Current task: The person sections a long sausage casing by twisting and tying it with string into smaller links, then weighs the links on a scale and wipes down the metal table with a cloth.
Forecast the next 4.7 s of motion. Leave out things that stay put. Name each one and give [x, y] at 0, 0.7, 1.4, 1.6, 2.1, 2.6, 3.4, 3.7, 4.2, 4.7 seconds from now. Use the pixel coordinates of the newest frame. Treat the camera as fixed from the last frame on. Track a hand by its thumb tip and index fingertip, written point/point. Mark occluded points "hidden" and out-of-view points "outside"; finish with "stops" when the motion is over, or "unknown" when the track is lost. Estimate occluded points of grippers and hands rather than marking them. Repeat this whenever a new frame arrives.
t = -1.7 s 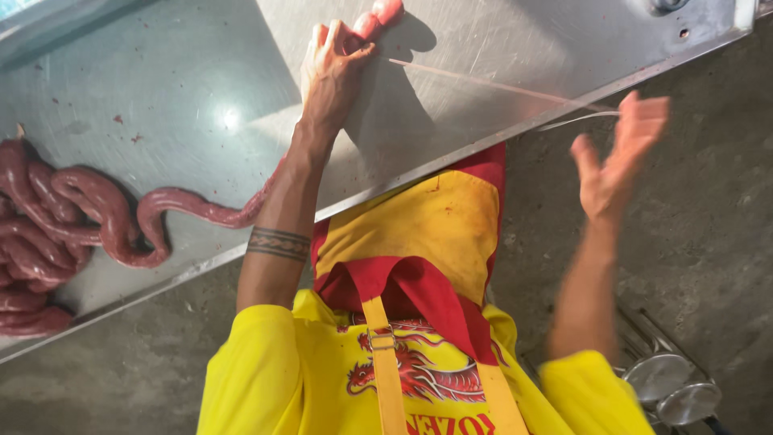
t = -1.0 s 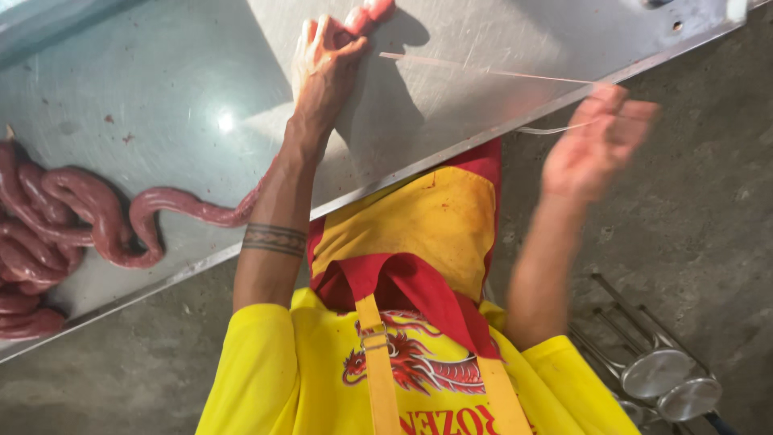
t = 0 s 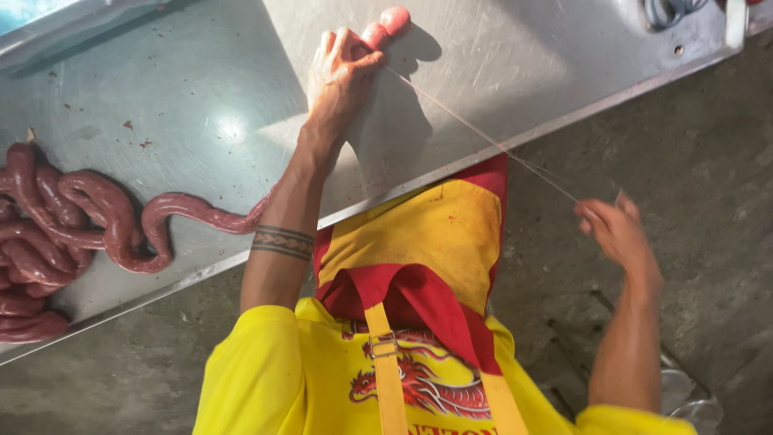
thin white string: [486, 137] [460, 71] [484, 181] [484, 168] [473, 166] [496, 149] [486, 111] [495, 200] [507, 108] [445, 183]
left hand: [374, 70]/[386, 62] [365, 96]/[337, 29] [358, 95]/[380, 62] [365, 101]/[381, 92] [366, 87]/[375, 83] [363, 86]/[370, 84] [349, 111]/[332, 68] [341, 94]/[328, 78] [339, 135]/[321, 78] [322, 118]/[307, 98]
right hand: [590, 208]/[585, 198] [471, 50]/outside [605, 277]/[597, 267] [582, 261]/[570, 251] [617, 212]/[617, 208] [592, 194]/[600, 176] [390, 117]/[387, 85] [568, 272]/[558, 263] [617, 99]/[624, 74] [526, 264]/[514, 251]

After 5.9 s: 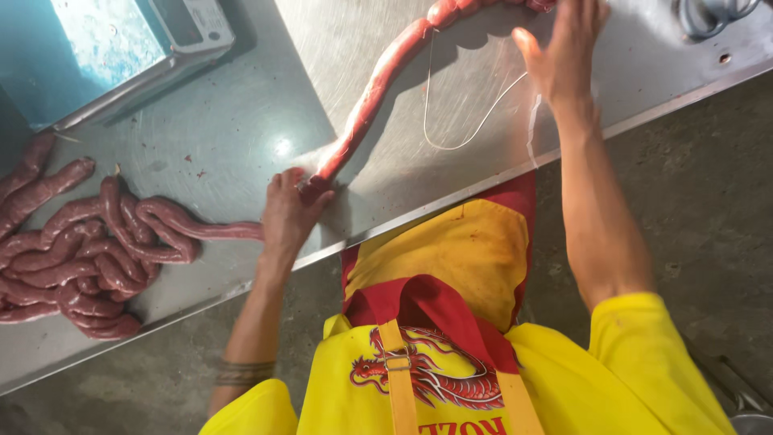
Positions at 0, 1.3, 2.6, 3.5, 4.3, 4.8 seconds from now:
long sausage casing with tied links: [236, 231] [239, 209] [247, 215] stops
thin white string: [449, 147] [603, 115] [563, 97] [523, 121] [469, 157] [484, 174]
left hand: [328, 191]/[297, 175] [421, 82]/[421, 14] [417, 90]/[421, 83] [420, 110]/[423, 103] [413, 83]/[415, 73] [420, 99]/[438, 83]

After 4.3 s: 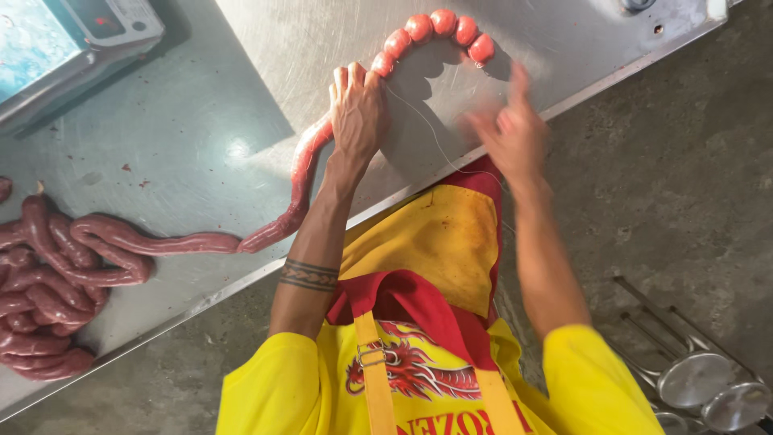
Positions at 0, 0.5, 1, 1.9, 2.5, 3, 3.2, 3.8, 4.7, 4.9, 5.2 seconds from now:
long sausage casing with tied links: [214, 242] [217, 240] [217, 246] [220, 246] [219, 238] [225, 240] [224, 241] [214, 242] [166, 258] [191, 267] [190, 259]
thin white string: [444, 155] [458, 169] [469, 84] [495, 97] [509, 201] [456, 105] [466, 150] [470, 154] [425, 114] stops
left hand: [380, 85]/[381, 75] [388, 102]/[405, 84] [391, 99]/[363, 42] [378, 90]/[343, 50] [390, 75]/[376, 41] [384, 92]/[364, 76] [387, 81]/[363, 62] [378, 116]/[355, 71] [237, 278]/[212, 258] [291, 224]/[256, 206] [283, 226]/[276, 218]
right hand: [474, 121]/[522, 72] [583, 238]/[560, 231] [518, 45]/[553, 3] [585, 60]/[599, 28] [599, 306]/[590, 301] [494, 63]/[521, 14] [417, 187]/[406, 144] [630, 252]/[625, 235] outside [367, 109]/[358, 66] [265, 199]/[235, 170]

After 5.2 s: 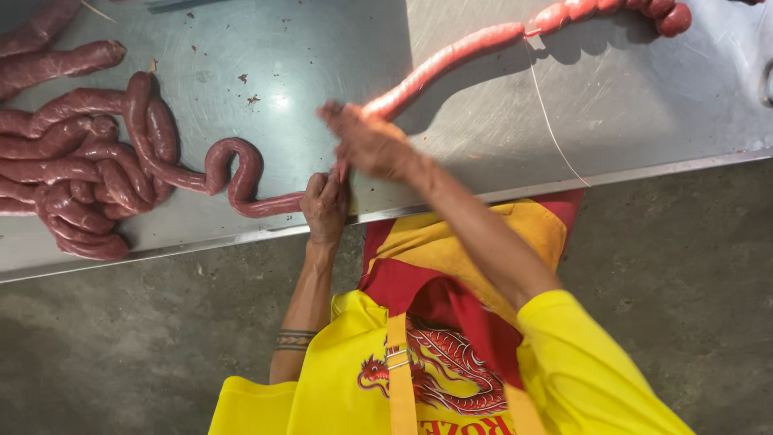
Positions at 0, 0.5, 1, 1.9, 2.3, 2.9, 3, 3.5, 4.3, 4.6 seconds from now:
long sausage casing with tied links: [245, 179] [248, 159] [236, 158] [259, 148] [259, 153] [253, 167] [245, 174] [255, 188] [252, 174] [248, 166]
thin white string: [547, 121] [562, 117] [573, 206] [558, 151] [588, 128] [509, 196] [507, 199] [531, 159] [531, 179] [565, 190]
left hand: [341, 181]/[339, 171] [411, 150]/[398, 115] [492, 67]/[522, 47] [498, 35]/[497, 26] [522, 27]/outside [525, 17]/[536, 8] [526, 27]/[533, 4] [423, 105]/[399, 60] [475, 100]/[510, 64] [496, 70]/[532, 51]
right hand: [343, 148]/[327, 109] [565, 174]/[586, 167] [651, 338]/[644, 330] [573, 260]/[581, 234] [537, 40]/[554, 39] [570, 329]/[564, 328] [583, 303]/[578, 301] [606, 38]/[650, 14] [555, 281]/[595, 259] [674, 363]/[696, 348]

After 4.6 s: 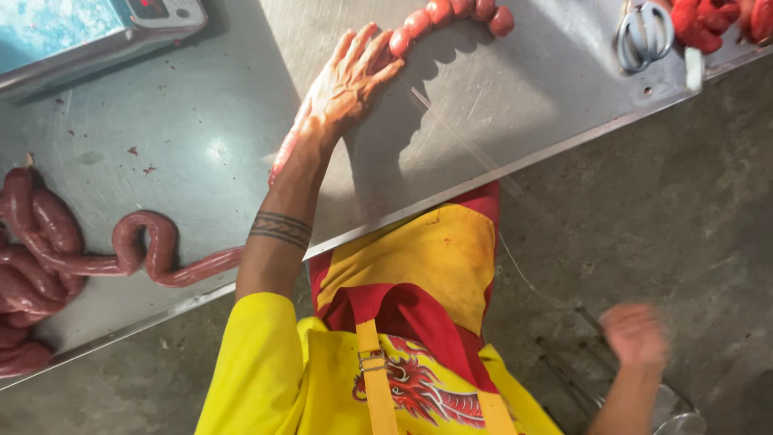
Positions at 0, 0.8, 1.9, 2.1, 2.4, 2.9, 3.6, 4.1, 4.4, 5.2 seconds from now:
long sausage casing with tied links: [162, 248] [163, 256] [168, 253] [171, 262] [173, 261] [169, 262] [174, 256] [166, 242] stops
thin white string: [493, 169] [423, 158] [464, 207] [471, 199] [496, 105] [452, 196] [425, 189] [411, 184] [492, 125] [459, 198]
left hand: [379, 85]/[403, 60] [343, 69]/[333, 50] [366, 94]/[375, 91] [359, 100]/[369, 94] [344, 111]/[340, 50] [328, 94]/[320, 81] [338, 118]/[307, 77] [320, 104]/[326, 85] [319, 134]/[301, 80] [315, 110]/[328, 101]
right hand: [632, 301]/[647, 281] [499, 248]/[497, 226] [570, 310]/[565, 307] [616, 275]/[614, 276] [618, 101]/[634, 94] [538, 288]/[525, 275] unknown

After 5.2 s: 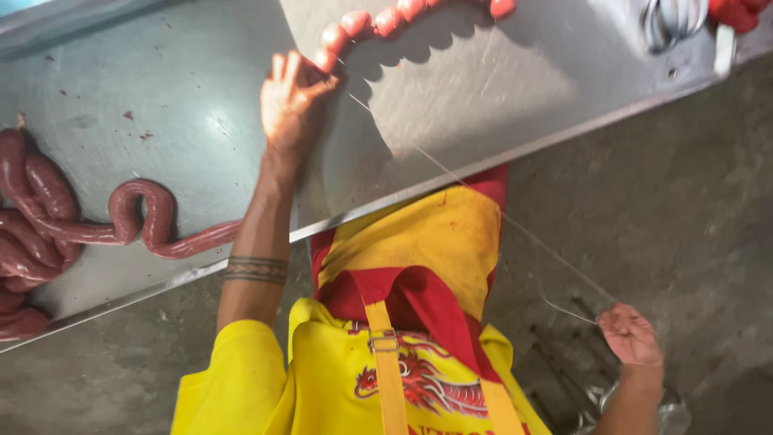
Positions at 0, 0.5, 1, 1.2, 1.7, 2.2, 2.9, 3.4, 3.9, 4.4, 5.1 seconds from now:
long sausage casing with tied links: [158, 219] [166, 225] [162, 212] [165, 219] [173, 218] [166, 223] [164, 229] [167, 220] [162, 214] [179, 217] [163, 216]
thin white string: [465, 185] [484, 65] [423, 175] [443, 161] [477, 132] [513, 214] [439, 177] [438, 89] [433, 180] [420, 164] [512, 156]
left hand: [324, 81]/[339, 72] [318, 94]/[270, 52] [305, 95]/[301, 66] [319, 117]/[324, 92] [303, 111]/[269, 79] [300, 120]/[314, 110] [285, 117]/[297, 110] [293, 128]/[229, 92] [272, 120]/[262, 101] [287, 134]/[276, 123] [280, 107]/[285, 116]
right hand: [610, 302]/[608, 294] [421, 39]/outside [615, 312]/[600, 302] [627, 261]/[647, 241] [353, 114]/[321, 51] [605, 280]/[592, 272] [644, 239]/[656, 229] [459, 23]/outside [615, 277]/[602, 276] [541, 60]/[591, 19] [698, 235]/[734, 208]

